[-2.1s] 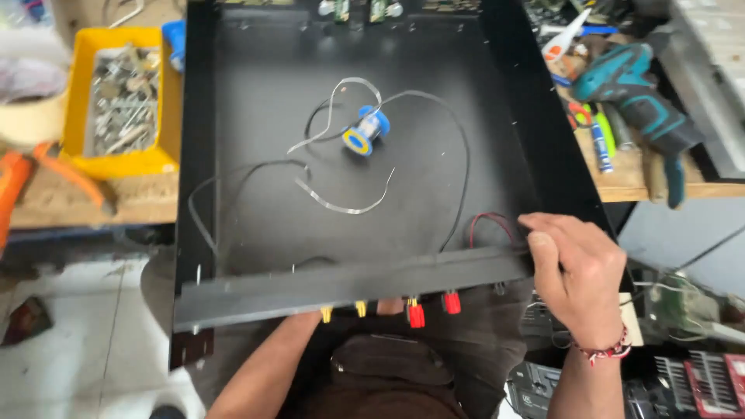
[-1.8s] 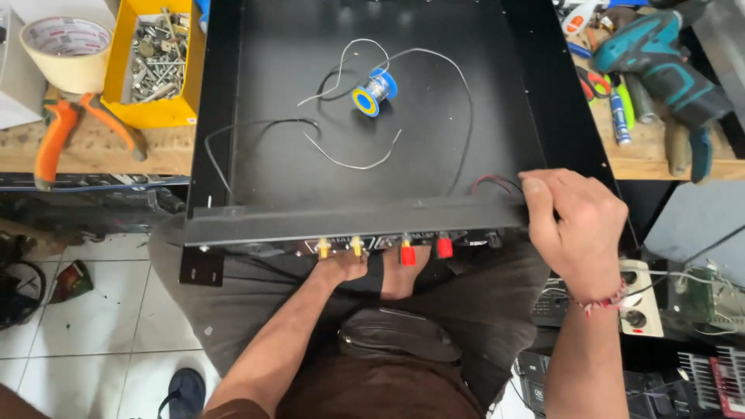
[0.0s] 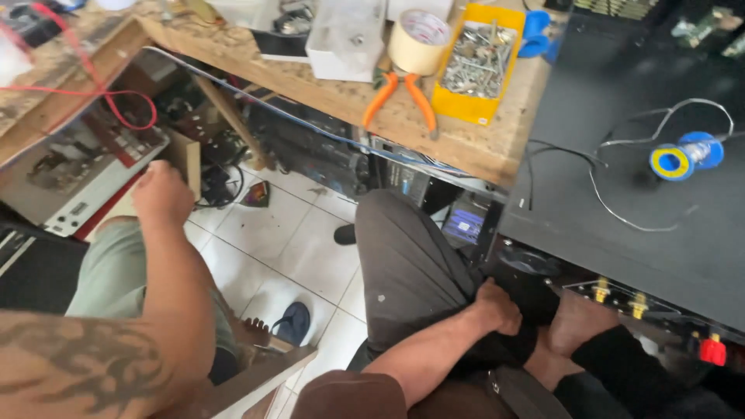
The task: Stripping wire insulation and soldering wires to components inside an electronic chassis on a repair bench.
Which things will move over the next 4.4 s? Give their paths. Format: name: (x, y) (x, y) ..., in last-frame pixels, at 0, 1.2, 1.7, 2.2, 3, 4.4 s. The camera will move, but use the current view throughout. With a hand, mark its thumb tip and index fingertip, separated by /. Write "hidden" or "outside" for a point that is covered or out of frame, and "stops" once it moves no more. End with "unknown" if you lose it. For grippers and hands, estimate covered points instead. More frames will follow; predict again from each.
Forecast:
black metal chassis: hidden hidden hidden (655, 193) (689, 145) (702, 184)
black wire with copper tip: (634, 122) (634, 122) (634, 122) (634, 122) (634, 122) (442, 198)
left hand: (508, 340)/(500, 315) (310, 87)/(283, 65) (592, 219)/(562, 192) (535, 166)/(511, 105) (596, 171)/(590, 157) (718, 154)/(739, 163)

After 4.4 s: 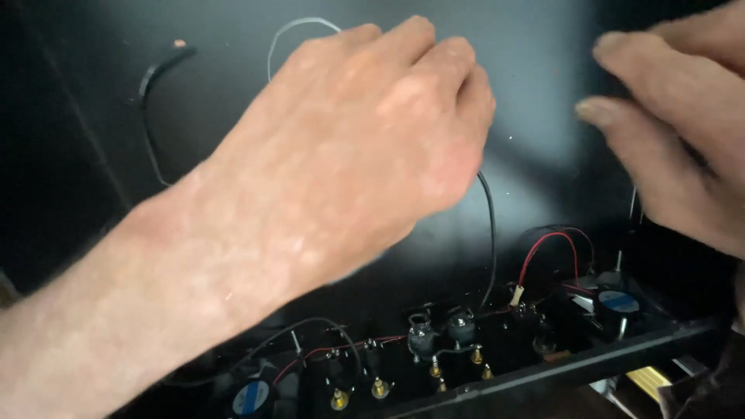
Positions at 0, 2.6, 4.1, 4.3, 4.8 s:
black wire with copper tip: (169, 183) (264, 140) (70, 251) (65, 249) (66, 255)
left hand: (389, 117)/(418, 134) (400, 240)/(407, 252) (397, 255)/(380, 290) (395, 251)/(378, 288) (404, 253)/(380, 294)

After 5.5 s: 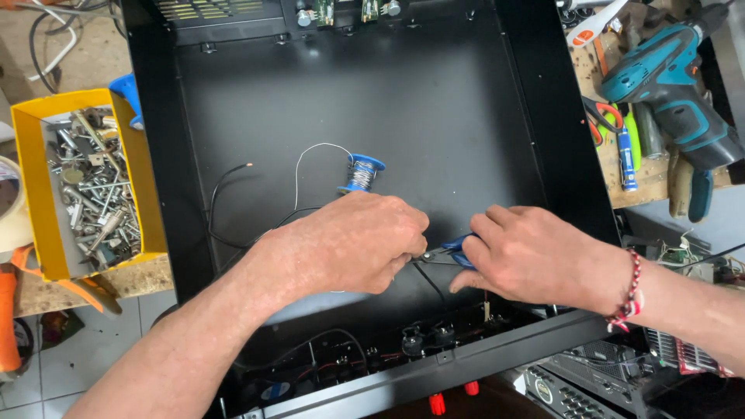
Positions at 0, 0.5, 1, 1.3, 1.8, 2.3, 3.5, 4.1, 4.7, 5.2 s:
blue-handled wire cutters: (452, 250) (447, 248) (448, 246) (451, 246) (451, 244) (586, 79) (598, 87) stops
red and black scissors: (598, 115) (598, 115) (598, 115) (598, 115) (598, 115) hidden (620, 113) (482, 139) (469, 135) (466, 118)
black wire with copper tip: (219, 236) (223, 209) (225, 206) (225, 217) (220, 230) (227, 187) (323, 202) hidden hidden hidden
left hand: (385, 245)/(373, 266) (399, 247)/(394, 260) (390, 248)/(384, 264) (393, 243)/(386, 263) (396, 243)/(391, 264) (378, 187)/(377, 205) (468, 155)/(485, 145) (434, 130)/(445, 130) (430, 125)/(442, 110) (442, 103)/(446, 119)
right hand: (449, 285)/(494, 257) (445, 263)/(482, 244) (445, 266)/(482, 247) (451, 267)/(480, 249) (445, 261)/(487, 242) (549, 125)/(596, 121) (608, 128)/(622, 104) (431, 208)/(475, 107) (421, 199)/(474, 98) (427, 164)/(468, 91)

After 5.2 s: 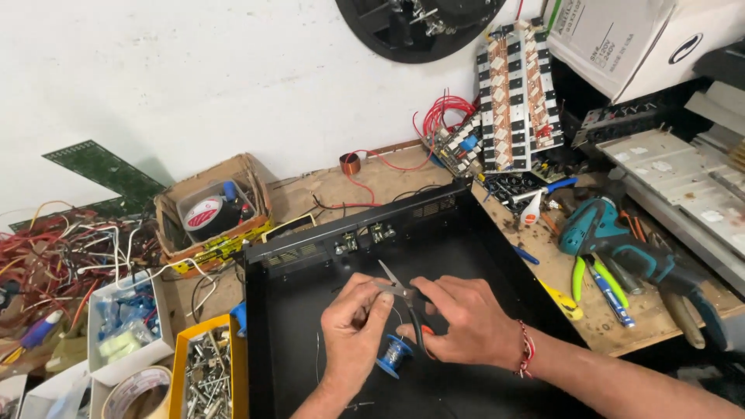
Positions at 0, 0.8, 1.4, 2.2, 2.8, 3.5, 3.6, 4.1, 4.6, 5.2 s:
red and black scissors: (409, 299) (418, 306) (417, 311) (423, 306) (417, 313) (423, 308) (424, 309) (416, 315) (598, 161) (445, 301)
black wire with copper tip: hidden (348, 299) (448, 368) (472, 384) (470, 415) outside outside (436, 388) outside (338, 347)
left hand: (390, 294)/(396, 302) (395, 304)/(401, 302) (391, 308)/(398, 328) (394, 305)/(398, 325) (390, 312)/(408, 319) (399, 306)/(408, 318) (400, 307)/(408, 313) (390, 309)/(395, 309) (429, 355)/(439, 355) (310, 267)/(322, 263)
right hand: (400, 329)/(413, 283) (436, 310)/(426, 282) (416, 320)/(420, 284) (445, 314)/(435, 289) (419, 322)/(424, 287) (440, 317)/(436, 294) (422, 319)/(433, 298) (424, 327)/(444, 331) (578, 174)/(539, 214) (456, 316)/(463, 296)

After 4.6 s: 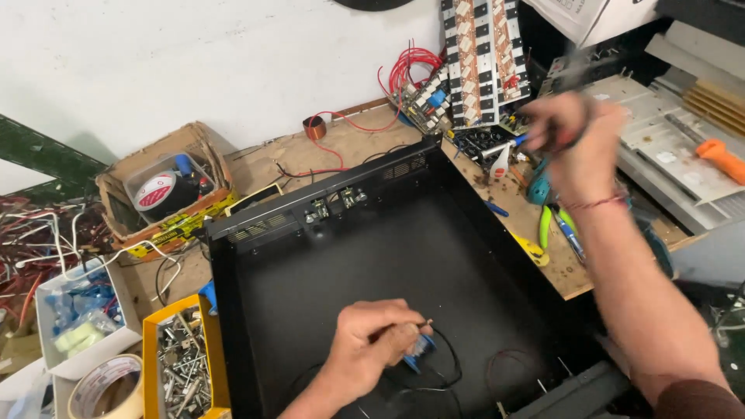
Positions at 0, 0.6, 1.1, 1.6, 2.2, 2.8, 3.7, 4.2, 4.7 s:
black metal chassis: (372, 303) (372, 303) (372, 303) (372, 303) (383, 332) (396, 353) (395, 368) (392, 385) (392, 385)
blue solder spool: (418, 350) (418, 350) (418, 350) (418, 350) (418, 350) (418, 350) (418, 350) (418, 350) outside
red and black scissors: (568, 99) (419, 256) (425, 247) (429, 253) (429, 253) (429, 253) (429, 253) (429, 253) (480, 414)
black wire with copper tip: (448, 378) (308, 312) hidden hidden outside outside outside hidden hidden
left hand: (403, 310)/(413, 309) (270, 232)/(283, 227) unknown
right hand: (548, 114)/(509, 160) (430, 270)/(436, 249) (440, 258)/(445, 253) (477, 354)/(498, 342) (565, 238)/(573, 243) (594, 329)/(592, 322) (598, 412)/(596, 407) outside/(534, 418) (492, 397)/(501, 401)

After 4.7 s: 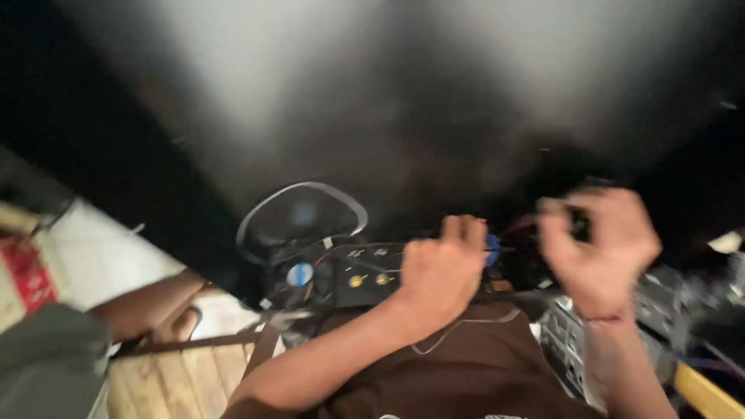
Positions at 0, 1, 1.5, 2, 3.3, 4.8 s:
blue solder spool: (487, 248) (293, 243) (328, 243) stops
red and black scissors: (530, 223) (397, 235) (375, 219) stops
black wire with copper tip: hidden hidden (251, 332) (413, 275) (397, 249) hidden
left hand: (478, 251)/(459, 218) (279, 255)/(271, 229) (253, 324)/(245, 322) (415, 280)/(428, 263) (397, 255)/(406, 236) (386, 262)/(410, 257)
right hand: (547, 204)/(558, 213) (410, 228)/(436, 241) (491, 217)/(478, 198) (506, 219)/(501, 228) (532, 218)/(541, 213) (551, 258)/(534, 253)

